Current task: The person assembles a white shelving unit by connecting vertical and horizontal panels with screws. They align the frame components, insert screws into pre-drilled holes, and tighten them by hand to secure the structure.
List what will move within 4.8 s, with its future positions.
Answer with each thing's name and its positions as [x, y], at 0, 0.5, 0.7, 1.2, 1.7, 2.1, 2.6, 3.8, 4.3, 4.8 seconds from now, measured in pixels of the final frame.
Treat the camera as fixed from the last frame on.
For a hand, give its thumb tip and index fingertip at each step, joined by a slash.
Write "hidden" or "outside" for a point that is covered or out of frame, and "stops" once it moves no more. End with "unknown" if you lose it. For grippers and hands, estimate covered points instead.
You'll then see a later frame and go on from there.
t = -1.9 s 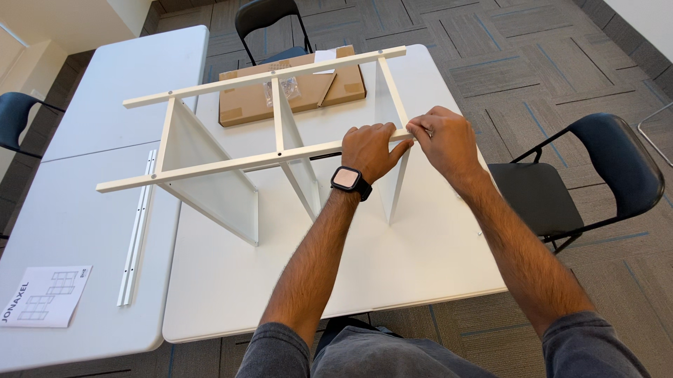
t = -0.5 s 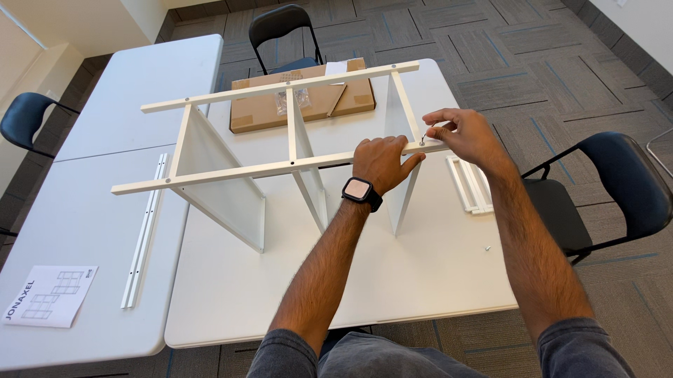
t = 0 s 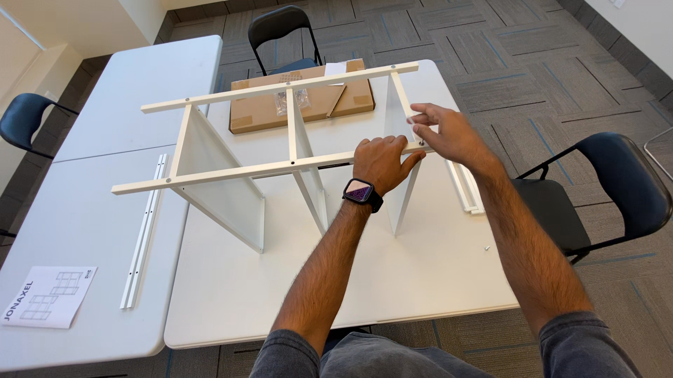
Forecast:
small metal Allen key: [415, 131] [401, 142] [403, 149] [431, 140] [429, 125] [412, 141] [430, 133] [409, 138] [432, 137] [405, 145]
left hand: [422, 154]/[401, 150] [420, 153]/[401, 151] [418, 153]/[400, 153] [417, 159]/[412, 139] [410, 170]/[418, 143] stops
right hand: [417, 128]/[409, 108] [411, 145]/[396, 141] [414, 152]/[400, 145] [439, 153]/[436, 150] [430, 124]/[430, 131] [409, 133]/[403, 149] [435, 113]/[437, 137] [412, 120]/[404, 136] [439, 115]/[444, 148] [407, 126]/[406, 144]

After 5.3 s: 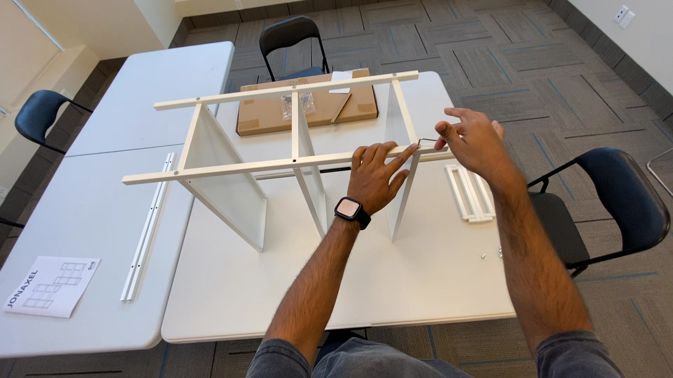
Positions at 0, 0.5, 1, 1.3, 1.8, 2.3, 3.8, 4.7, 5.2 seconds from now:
small metal Allen key: [428, 140] [402, 134] [427, 142] [421, 136] [423, 143] [419, 140] [415, 153] [415, 221] [423, 251]
left hand: [407, 170]/[414, 146] [408, 170]/[414, 146] [407, 170]/[414, 146] [409, 171]/[416, 148] [408, 169]/[415, 148] [409, 170]/[416, 147] [412, 156]/[414, 134] [418, 221]/[417, 219] [424, 250]/[424, 251]
right hand: [434, 119]/[437, 148] [406, 120]/[407, 134] [442, 123]/[439, 155] [423, 114]/[422, 137] [430, 128]/[428, 154] [411, 125]/[416, 137] [414, 156]/[415, 153] [428, 255]/[425, 258] [469, 277]/[474, 273]

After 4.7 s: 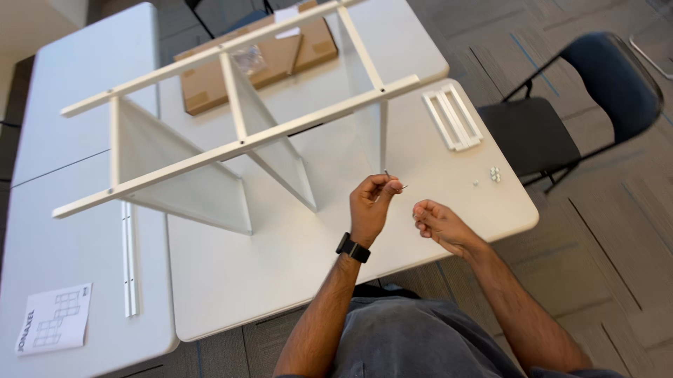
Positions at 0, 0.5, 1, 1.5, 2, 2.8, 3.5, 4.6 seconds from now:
small metal Allen key: [394, 181] [410, 206] [411, 206] [406, 204] [409, 199] [322, 183] [319, 88] [336, 5]
left hand: [397, 181]/[396, 178] [411, 205]/[412, 205] [411, 203]/[412, 205] [408, 203]/[409, 205] [406, 206]/[403, 198] [328, 184]/[320, 171] [321, 91]/[315, 74] [358, 20]/[330, 17]
right hand: [417, 207]/[414, 210] [462, 213]/[467, 207] [487, 190]/[486, 182] [491, 187]/[491, 174] [423, 189]/[413, 191] [328, 190]/[321, 185] [326, 94]/[320, 89] [339, 2]/[337, 1]

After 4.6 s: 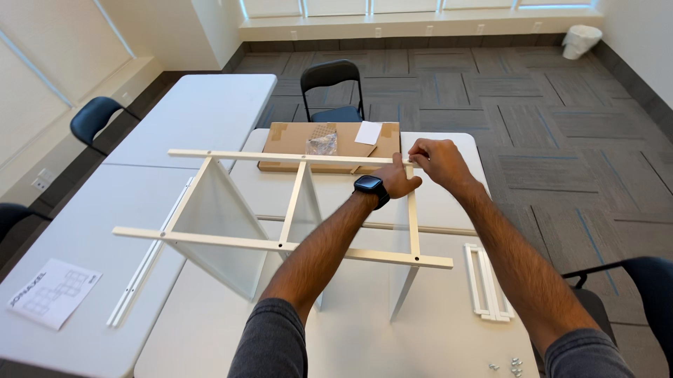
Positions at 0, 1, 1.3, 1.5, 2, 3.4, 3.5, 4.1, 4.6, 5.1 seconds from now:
small metal Allen key: [410, 159] [414, 159] [417, 158] [417, 158] [416, 158] [422, 153] [422, 152] [420, 152] [419, 156] [364, 219]
left hand: [423, 179]/[401, 165] [423, 179]/[406, 167] [421, 178]/[406, 167] [421, 178]/[407, 168] [421, 179]/[407, 168] [425, 176]/[407, 160] [425, 176]/[408, 160] [428, 177]/[408, 161] [412, 161]/[409, 161] [357, 220]/[360, 223]
right hand: [413, 157]/[412, 156] [419, 162]/[414, 161] [422, 163]/[416, 158] [422, 162]/[415, 159] [421, 161]/[416, 159] [428, 148]/[424, 147] [429, 147]/[425, 145] [428, 148]/[428, 148] [431, 160]/[431, 160] [372, 225]/[372, 220]

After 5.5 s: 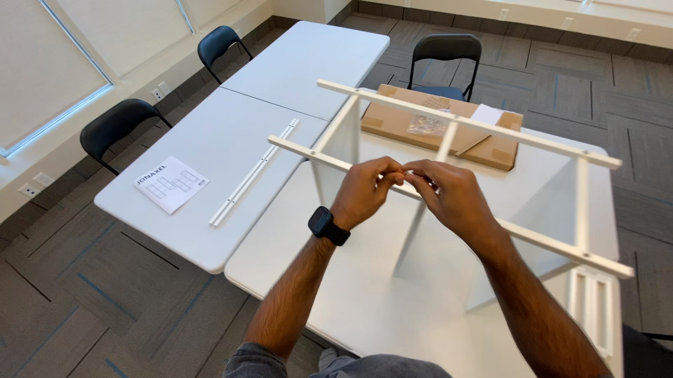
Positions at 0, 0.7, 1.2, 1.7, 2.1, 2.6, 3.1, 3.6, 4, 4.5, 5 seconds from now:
small metal Allen key: [406, 171] [310, 147] [311, 146] [319, 146] [324, 145] [324, 145] [326, 144] [327, 143] [317, 142] [303, 140] [325, 140]
left hand: [405, 174]/[404, 176] [318, 163]/[313, 146] [319, 161]/[316, 145] [318, 161]/[318, 146] [316, 161]/[319, 145] [318, 164]/[320, 147] [319, 163]/[320, 152] [319, 162]/[321, 147] stops
right hand: [410, 176]/[403, 167] [314, 147]/[312, 143] [321, 147]/[315, 147] [329, 144]/[319, 143] [329, 141]/[327, 141] [326, 135]/[331, 139] [288, 143]/[293, 147] [328, 126]/[338, 143] [286, 139]/[293, 156] [298, 136]/[307, 142] [329, 127]/[338, 142]

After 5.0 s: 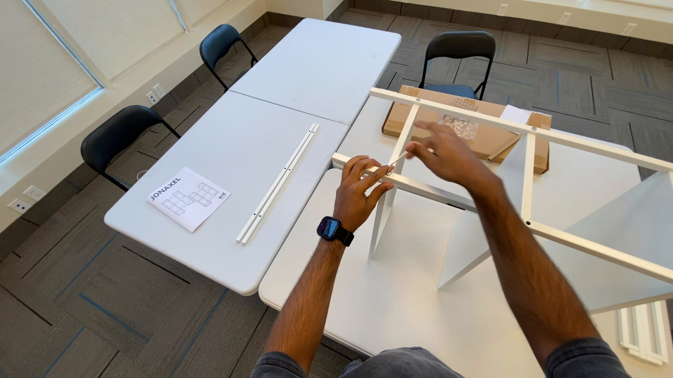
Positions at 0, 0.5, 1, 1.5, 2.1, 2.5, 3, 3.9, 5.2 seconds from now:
small metal Allen key: [397, 159] [394, 168] hidden hidden hidden [392, 160] [388, 173] [402, 160] [427, 189]
small silver screw: [390, 168] [388, 170] hidden hidden hidden [389, 170] [387, 173] [390, 167] [365, 165]
left hand: [391, 184]/[391, 165] [390, 185]/[390, 167] [390, 185]/[388, 170] [391, 185]/[388, 168] [391, 185]/[388, 168] [391, 185]/[391, 166] [389, 184]/[390, 168] [388, 173]/[389, 165] [367, 164]/[368, 165]
right hand: [406, 146]/[409, 160] [393, 161]/[393, 183] [373, 169]/[370, 179] [370, 160]/[369, 165] [371, 161]/[370, 170] [394, 148]/[397, 160] [384, 185]/[387, 183] [416, 170]/[408, 171] [429, 210]/[433, 199]

